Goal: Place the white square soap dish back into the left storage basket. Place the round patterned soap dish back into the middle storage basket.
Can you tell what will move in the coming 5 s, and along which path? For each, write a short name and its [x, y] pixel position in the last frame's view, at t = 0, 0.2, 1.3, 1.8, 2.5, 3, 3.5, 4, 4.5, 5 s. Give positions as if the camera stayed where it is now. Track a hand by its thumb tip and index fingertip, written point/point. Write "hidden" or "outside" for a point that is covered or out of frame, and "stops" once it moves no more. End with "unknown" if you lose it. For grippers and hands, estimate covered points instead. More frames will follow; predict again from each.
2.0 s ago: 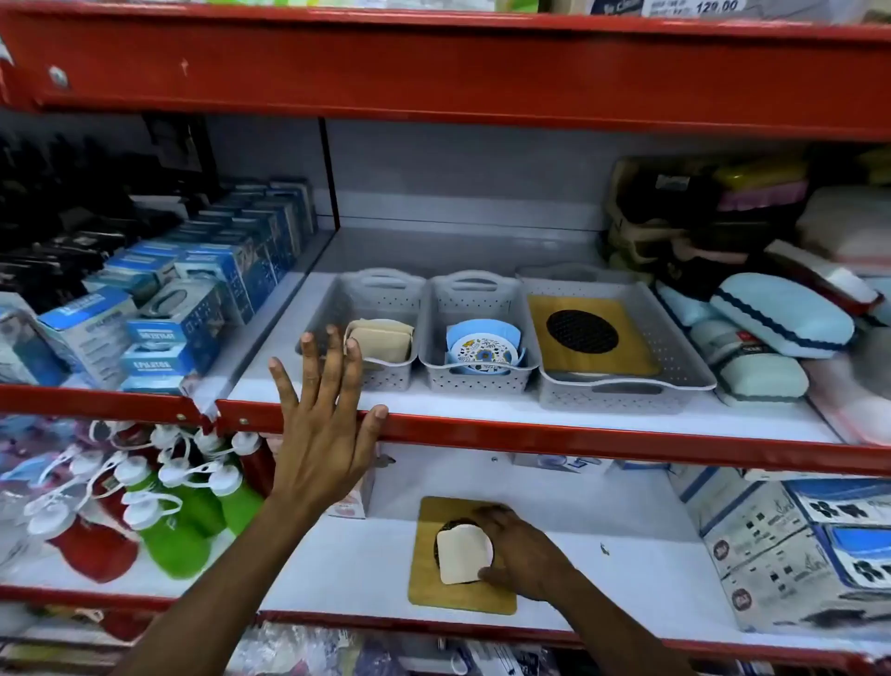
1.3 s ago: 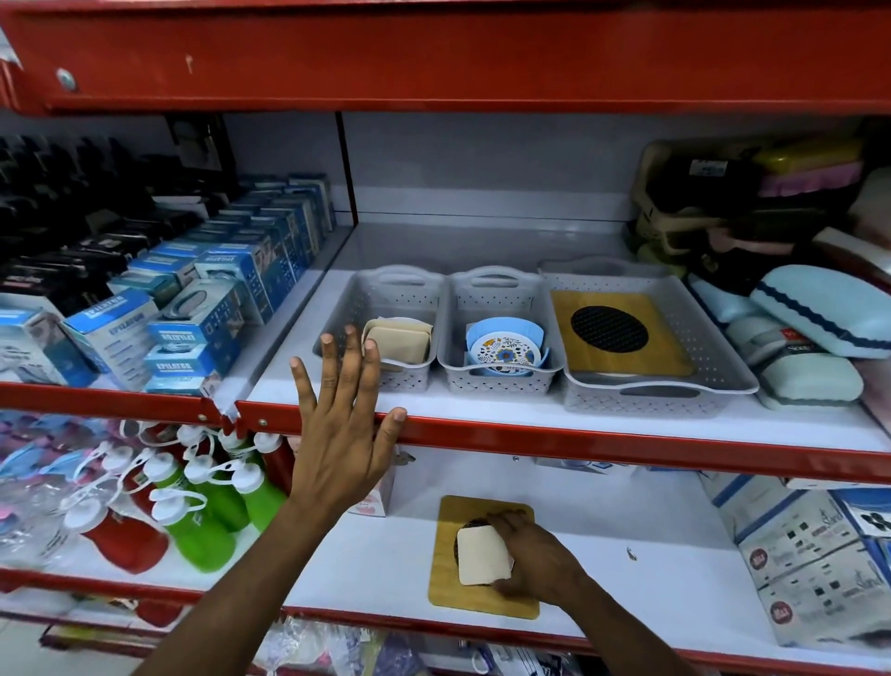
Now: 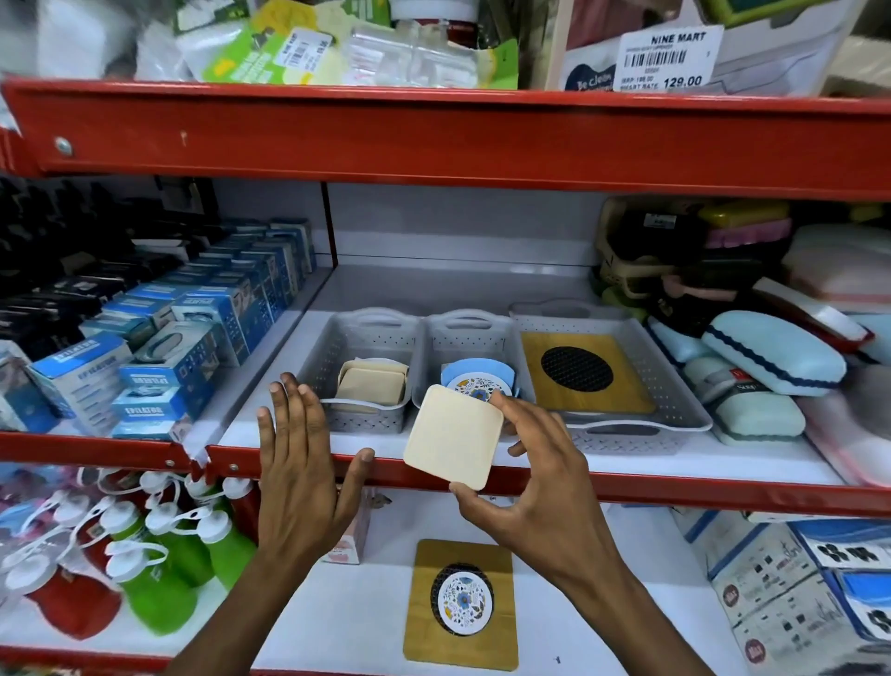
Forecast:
white square soap dish: [452, 436] [442, 403] [364, 383] stops
round patterned soap dish: [465, 602] [465, 602] [465, 602] [465, 602] [462, 604] [458, 570] [465, 433] [467, 429] [482, 365] [475, 378]
right hand: [457, 488]/[495, 393] [443, 451]/[481, 362] [370, 385]/[386, 310] [472, 566]/[446, 529] [461, 641]/[469, 569] [452, 616]/[469, 515] [448, 487]/[488, 389] [449, 482]/[487, 388] [456, 393]/[499, 367] [455, 396]/[496, 370]

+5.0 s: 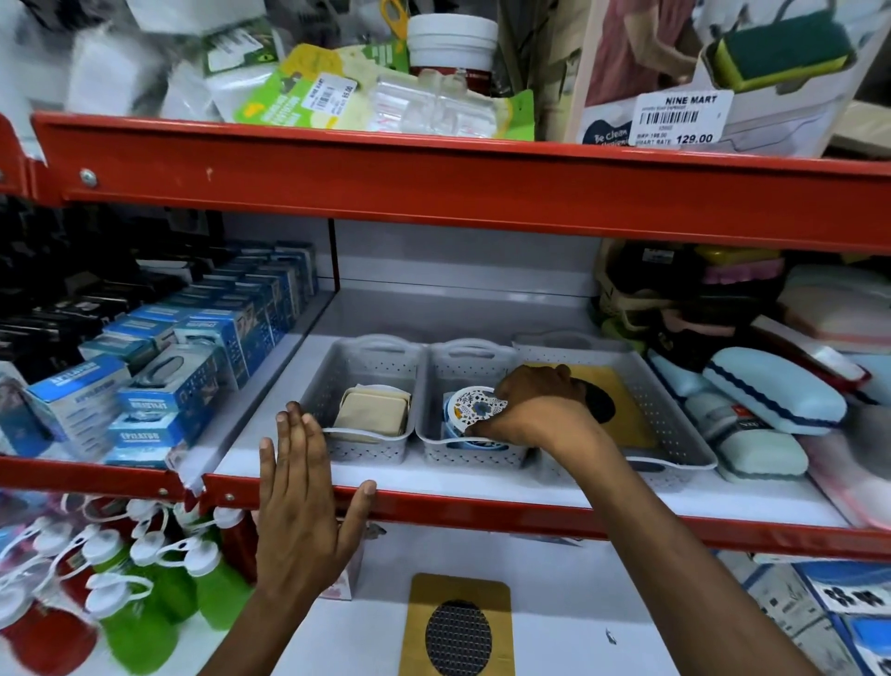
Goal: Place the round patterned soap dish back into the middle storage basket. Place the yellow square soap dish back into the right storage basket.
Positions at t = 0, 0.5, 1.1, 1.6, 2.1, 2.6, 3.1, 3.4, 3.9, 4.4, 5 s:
yellow square soap dish with black mesh: [458, 638] [458, 638] [458, 638] [458, 638] [462, 644] [460, 602] [501, 462] [504, 452] [562, 410] [595, 387] [584, 400]
left hand: [369, 477]/[310, 418] [369, 478]/[311, 418] [375, 490]/[316, 426] [424, 630]/[425, 597] [408, 655]/[400, 624] [391, 613]/[398, 594] [405, 473]/[402, 457] [414, 465]/[411, 445] [491, 430]/[490, 396] [531, 396]/[568, 381] [556, 411]/[572, 391]
right hand: [459, 428]/[499, 401] [493, 419]/[470, 412] [485, 455]/[485, 391] [514, 653]/[502, 597] [516, 671]/[518, 651] [531, 622]/[531, 609] [594, 488]/[606, 457] [594, 470]/[602, 444] [647, 440]/[659, 411] [678, 408]/[659, 392] [653, 408]/[628, 404]

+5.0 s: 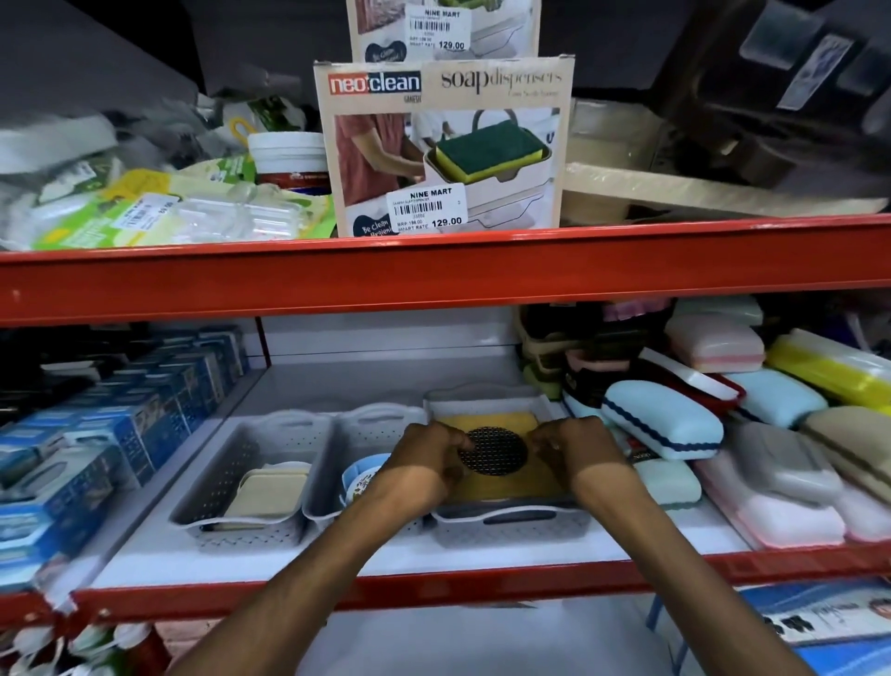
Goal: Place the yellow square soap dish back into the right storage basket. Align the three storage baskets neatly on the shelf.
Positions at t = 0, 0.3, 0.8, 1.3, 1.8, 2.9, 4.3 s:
small grey perforated basket: [255, 478] [255, 478] [255, 478] [255, 478] [257, 477] [257, 477] [245, 505]
small grey perforated basket: [362, 467] [362, 467] [362, 467] [362, 468] [305, 471] [235, 499] [235, 499]
left hand: [453, 468]/[471, 445] [479, 504]/[484, 483] [460, 460]/[479, 458] [333, 507]/[343, 516] [220, 494]/[269, 482] [189, 523]/[200, 534] [193, 589]/[240, 562]
right hand: [551, 451]/[531, 450] [536, 480]/[523, 477] [521, 469]/[512, 465] [410, 494]/[427, 506] [334, 507]/[336, 485] [239, 535]/[287, 523] [410, 542]/[409, 501]

